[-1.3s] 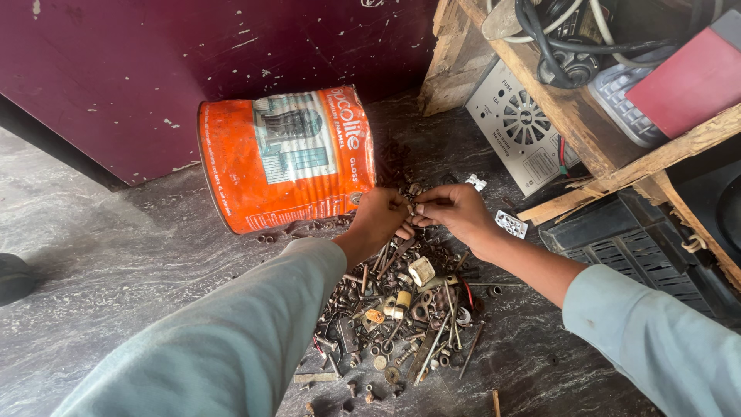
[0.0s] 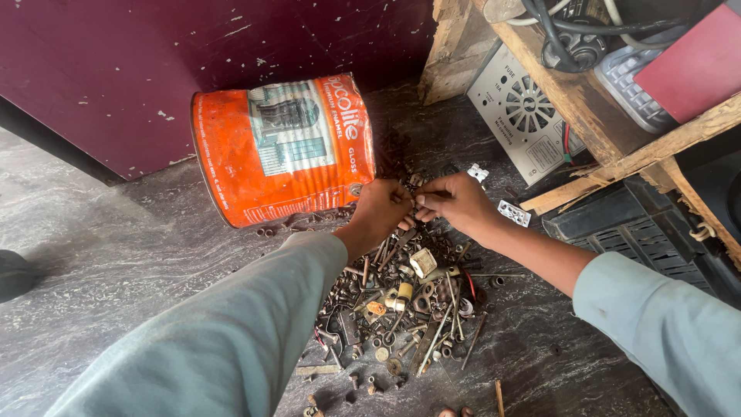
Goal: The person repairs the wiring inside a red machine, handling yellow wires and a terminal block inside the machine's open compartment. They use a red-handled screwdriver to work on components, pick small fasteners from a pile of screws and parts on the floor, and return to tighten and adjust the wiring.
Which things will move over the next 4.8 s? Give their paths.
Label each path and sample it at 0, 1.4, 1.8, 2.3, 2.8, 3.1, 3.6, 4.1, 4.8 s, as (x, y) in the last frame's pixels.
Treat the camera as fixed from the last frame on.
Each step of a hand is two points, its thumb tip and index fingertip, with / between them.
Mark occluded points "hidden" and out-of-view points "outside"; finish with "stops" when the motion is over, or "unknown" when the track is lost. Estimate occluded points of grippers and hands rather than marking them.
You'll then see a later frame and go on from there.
small metal screw: (413, 199) outside outside hidden hidden hidden hidden hidden hidden
left hand: (410, 203)/(410, 206) (408, 8)/outside outside unknown
right hand: (422, 202)/(417, 198) outside unknown

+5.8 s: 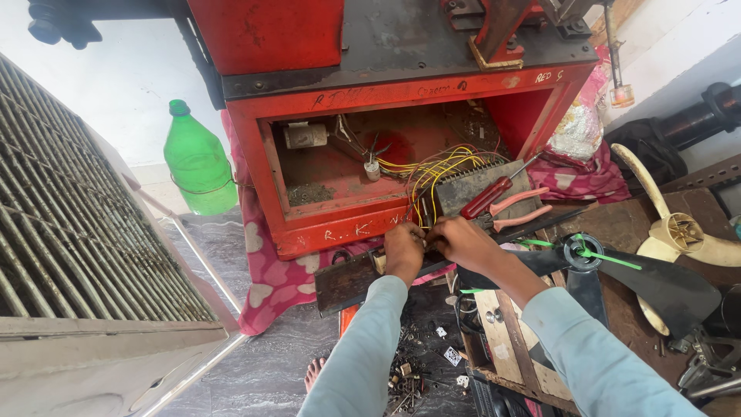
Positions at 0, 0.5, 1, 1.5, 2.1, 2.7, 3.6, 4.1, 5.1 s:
left hand: (416, 238)/(422, 232) (451, 211)/(454, 204) (444, 211)/(446, 205) (470, 192)/(469, 189) (571, 331)/(570, 333) (583, 289)/(588, 280) (418, 239)/(421, 229) (404, 229)/(404, 223) (405, 229)/(407, 224)
right hand: (441, 246)/(430, 241) (427, 249)/(431, 245) (420, 251)/(424, 247) (409, 252)/(413, 240) (373, 246)/(378, 246) (370, 248)/(374, 246) (441, 240)/(430, 234) (417, 237)/(415, 230) (429, 233)/(413, 229)

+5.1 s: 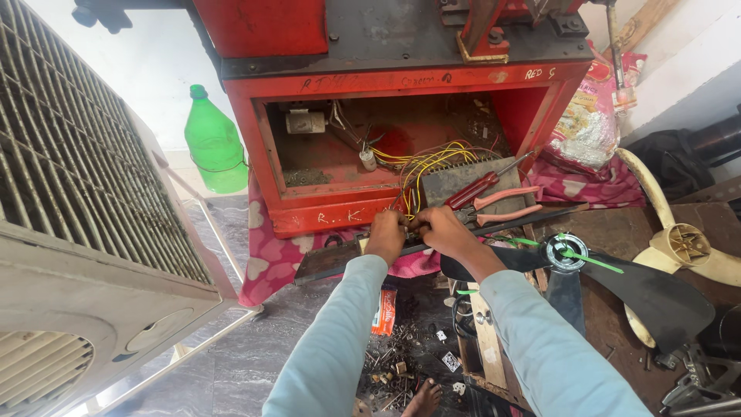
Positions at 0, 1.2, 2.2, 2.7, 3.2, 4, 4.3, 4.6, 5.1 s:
red-handled screwdriver: (480, 185) (490, 179) (425, 163) (427, 160) (428, 160) (420, 162) (421, 163) (423, 161) (415, 164)
right hand: (428, 230)/(412, 225) (461, 210)/(444, 192) (433, 134)/(430, 114) (440, 130)/(440, 113) (442, 132)/(439, 116) (432, 133)/(429, 116) (429, 134)/(429, 110) (420, 134)/(433, 118) (401, 135)/(417, 127)

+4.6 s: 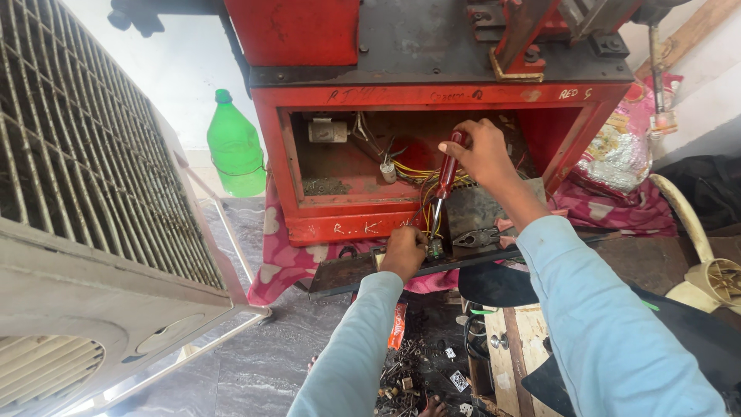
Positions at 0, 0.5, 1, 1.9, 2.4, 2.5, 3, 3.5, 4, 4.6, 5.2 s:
red-handled screwdriver: (446, 177) (438, 182) (432, 179) (438, 181) (435, 184) stops
left hand: (425, 246)/(427, 240) (426, 241)/(428, 236) (428, 241)/(429, 237) (427, 242)/(429, 237) (426, 242)/(428, 240) (426, 241)/(428, 238) (432, 232)/(429, 225) (426, 232)/(429, 233) stops
right hand: (443, 148)/(456, 133) (422, 148)/(440, 140) (419, 157)/(423, 134) (426, 153)/(433, 134) (424, 158)/(434, 140) (420, 147)/(421, 133) (418, 136)/(423, 130) (422, 152)/(428, 137) (420, 162)/(428, 141) (422, 160)/(438, 141) (427, 162)/(429, 133)

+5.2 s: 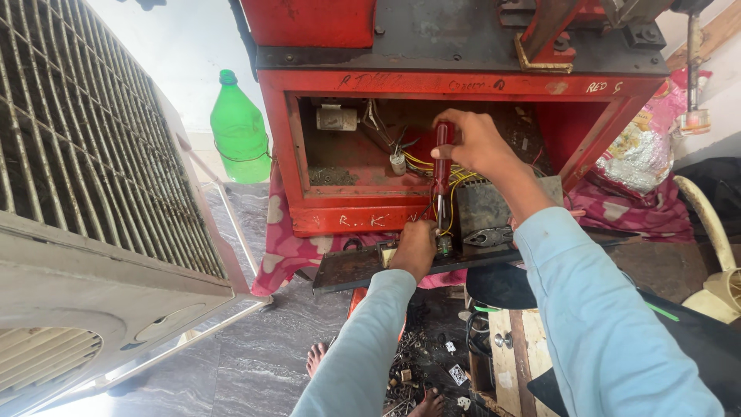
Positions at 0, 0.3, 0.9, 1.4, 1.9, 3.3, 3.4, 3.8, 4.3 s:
right hand: (439, 154)/(441, 124) (428, 149)/(442, 131) (432, 155)/(456, 139) (438, 146)/(430, 127) (426, 152)/(448, 129) (434, 146)/(432, 130) (429, 148)/(432, 129) (430, 154)/(453, 123) (428, 154)/(448, 138)

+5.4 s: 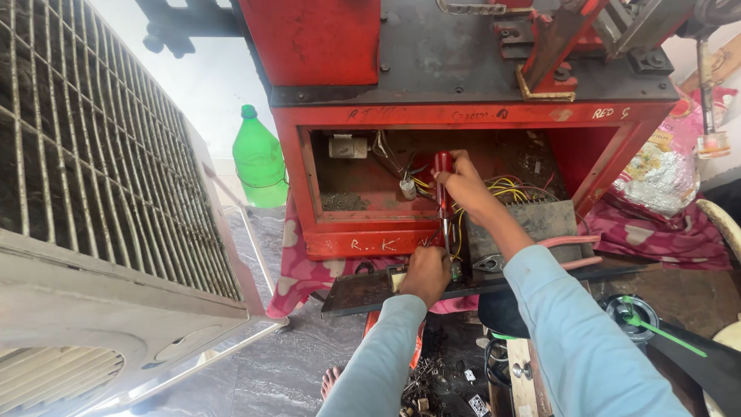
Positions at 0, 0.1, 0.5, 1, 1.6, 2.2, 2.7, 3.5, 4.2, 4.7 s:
red-handled screwdriver: (443, 198) (448, 199) (443, 202) (473, 200) (448, 196) stops
left hand: (447, 259)/(446, 261) (450, 259)/(449, 260) (452, 256)/(444, 245) (455, 251)/(452, 249) (448, 250)/(445, 254) (449, 253)/(448, 254) (449, 251)/(448, 255) (448, 249)/(447, 252) stops
right hand: (436, 172)/(440, 163) (438, 166)/(442, 161) (432, 157)/(432, 173) (503, 142)/(477, 177) (452, 145)/(445, 153) (430, 138)/(439, 156) (444, 141)/(449, 148) (440, 140)/(444, 151) (436, 145)/(444, 147) (439, 136)/(440, 160)

